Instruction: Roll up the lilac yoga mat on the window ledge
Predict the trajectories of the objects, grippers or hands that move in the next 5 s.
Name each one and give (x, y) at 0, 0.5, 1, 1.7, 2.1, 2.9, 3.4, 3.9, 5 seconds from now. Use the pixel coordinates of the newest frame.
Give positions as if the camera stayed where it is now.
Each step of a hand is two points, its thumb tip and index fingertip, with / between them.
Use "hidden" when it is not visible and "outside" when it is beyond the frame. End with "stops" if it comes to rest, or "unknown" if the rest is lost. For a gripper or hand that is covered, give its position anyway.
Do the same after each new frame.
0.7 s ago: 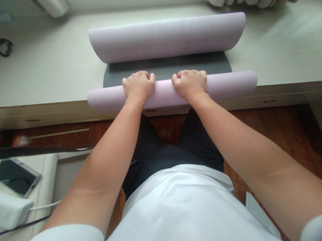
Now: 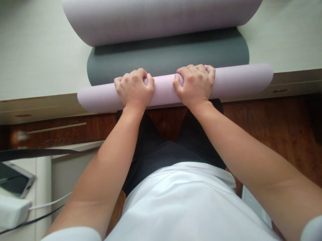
lilac yoga mat: (168, 57) (165, 52) (163, 51) (162, 51) (165, 48) (169, 60) (167, 56) (164, 55) (163, 52)
left hand: (150, 75)/(150, 78) (146, 56)/(145, 68) (145, 47)/(146, 55) (141, 49)/(142, 55) (141, 54)/(140, 65) (150, 83)/(148, 84) (148, 73)/(147, 74) (144, 59)/(145, 64) (147, 56)/(145, 62)
right hand: (177, 75)/(178, 77) (177, 59)/(179, 68) (177, 38)/(180, 48) (171, 46)/(175, 53) (170, 59)/(175, 68) (174, 85)/(172, 76) (174, 74)/(173, 74) (175, 59)/(176, 68) (173, 51)/(178, 59)

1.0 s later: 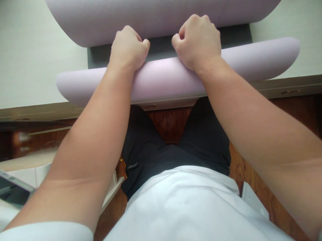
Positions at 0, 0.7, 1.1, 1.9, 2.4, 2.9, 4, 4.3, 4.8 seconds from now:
lilac yoga mat: (165, 50) (165, 50) (168, 47) (171, 59) (170, 55) (167, 54) (166, 51) (167, 50) (170, 53)
left hand: (146, 46)/(148, 54) (142, 48)/(144, 54) (143, 54)/(142, 65) (152, 84)/(149, 85) (150, 73)/(149, 74) (146, 59)/(147, 63) (149, 56)/(147, 61) (150, 58)/(146, 66) (156, 70)/(151, 74)
right hand: (180, 35)/(183, 46) (174, 45)/(178, 52) (173, 58)/(177, 67) (177, 85)/(175, 76) (177, 74)/(176, 74) (178, 58)/(179, 68) (176, 50)/(181, 58) (175, 58)/(180, 67) (177, 73)/(178, 74)

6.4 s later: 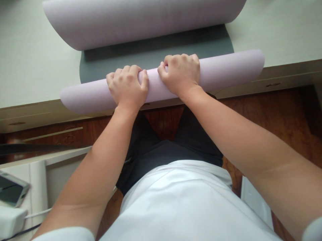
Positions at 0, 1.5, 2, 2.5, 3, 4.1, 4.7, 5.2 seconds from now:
lilac yoga mat: (157, 52) (156, 50) (155, 46) (154, 46) (152, 48) (154, 45) stops
left hand: (150, 72)/(148, 71) (152, 56)/(145, 60) (144, 55)/(135, 60) (147, 52)/(138, 63) (155, 61)/(145, 65) (148, 51)/(143, 59) (147, 47)/(139, 54) (146, 44)/(137, 55)
right hand: (162, 62)/(166, 69) (161, 58)/(168, 67) (155, 55)/(161, 64) (153, 53)/(159, 61) (157, 55)/(161, 64) (158, 55)/(163, 60) (151, 50)/(155, 55) (151, 49)/(159, 57)

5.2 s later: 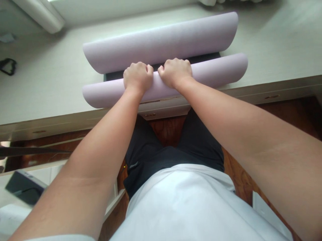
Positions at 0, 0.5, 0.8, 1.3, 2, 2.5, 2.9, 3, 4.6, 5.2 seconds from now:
left hand: (156, 62)/(148, 71) (158, 71)/(153, 75) (160, 68)/(153, 73) (163, 63)/(155, 68) (158, 65)/(152, 72) (153, 63)/(149, 69) (151, 61)/(146, 66) (151, 61)/(145, 66) (153, 59)/(147, 64) (153, 58)/(145, 62)

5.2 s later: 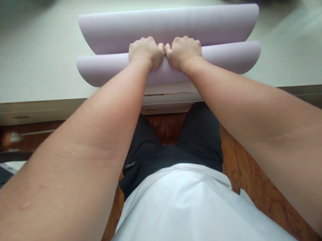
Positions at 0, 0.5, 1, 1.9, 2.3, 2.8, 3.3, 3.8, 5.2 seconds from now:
lilac yoga mat: (167, 46) (168, 46) (168, 46) (168, 50) (169, 52) (169, 51) (169, 53) (168, 54) (169, 57)

